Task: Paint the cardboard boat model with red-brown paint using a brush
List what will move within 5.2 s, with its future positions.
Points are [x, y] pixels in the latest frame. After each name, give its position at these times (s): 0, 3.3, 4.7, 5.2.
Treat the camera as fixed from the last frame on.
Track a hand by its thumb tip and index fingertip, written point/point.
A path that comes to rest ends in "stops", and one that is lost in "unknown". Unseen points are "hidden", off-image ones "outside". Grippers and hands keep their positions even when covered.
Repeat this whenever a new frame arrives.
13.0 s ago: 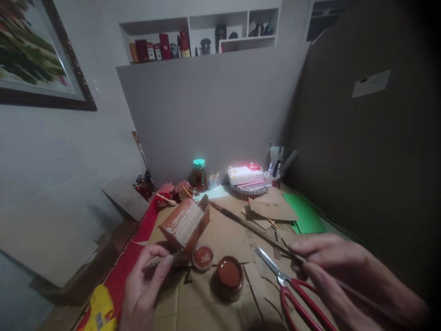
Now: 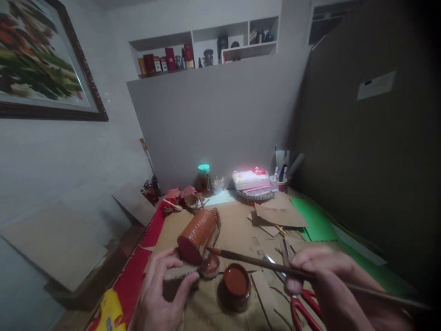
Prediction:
cardboard boat model: [197, 240] [206, 248] stops
long dark paintbrush: [307, 276] hidden [329, 299] [321, 322]
left hand: [191, 270]/[181, 268] [201, 281]/[193, 271] stops

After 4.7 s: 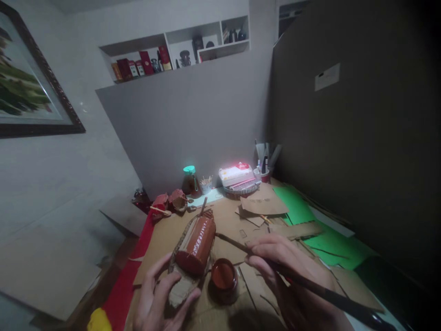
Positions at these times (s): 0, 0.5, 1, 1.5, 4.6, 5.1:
cardboard boat model: [194, 252] [193, 251] [185, 242] stops
long dark paintbrush: [293, 276] [286, 298] [285, 271] [285, 262] hidden hidden
left hand: [186, 284]/[181, 275] [187, 284]/[181, 274] [172, 271]/[167, 269] [173, 272]/[167, 270] [179, 272]/[172, 273] [178, 270]/[171, 271]
right hand: [257, 261]/[250, 260] [253, 279]/[243, 299] [274, 264]/[271, 279] [268, 258]/[267, 276] unknown

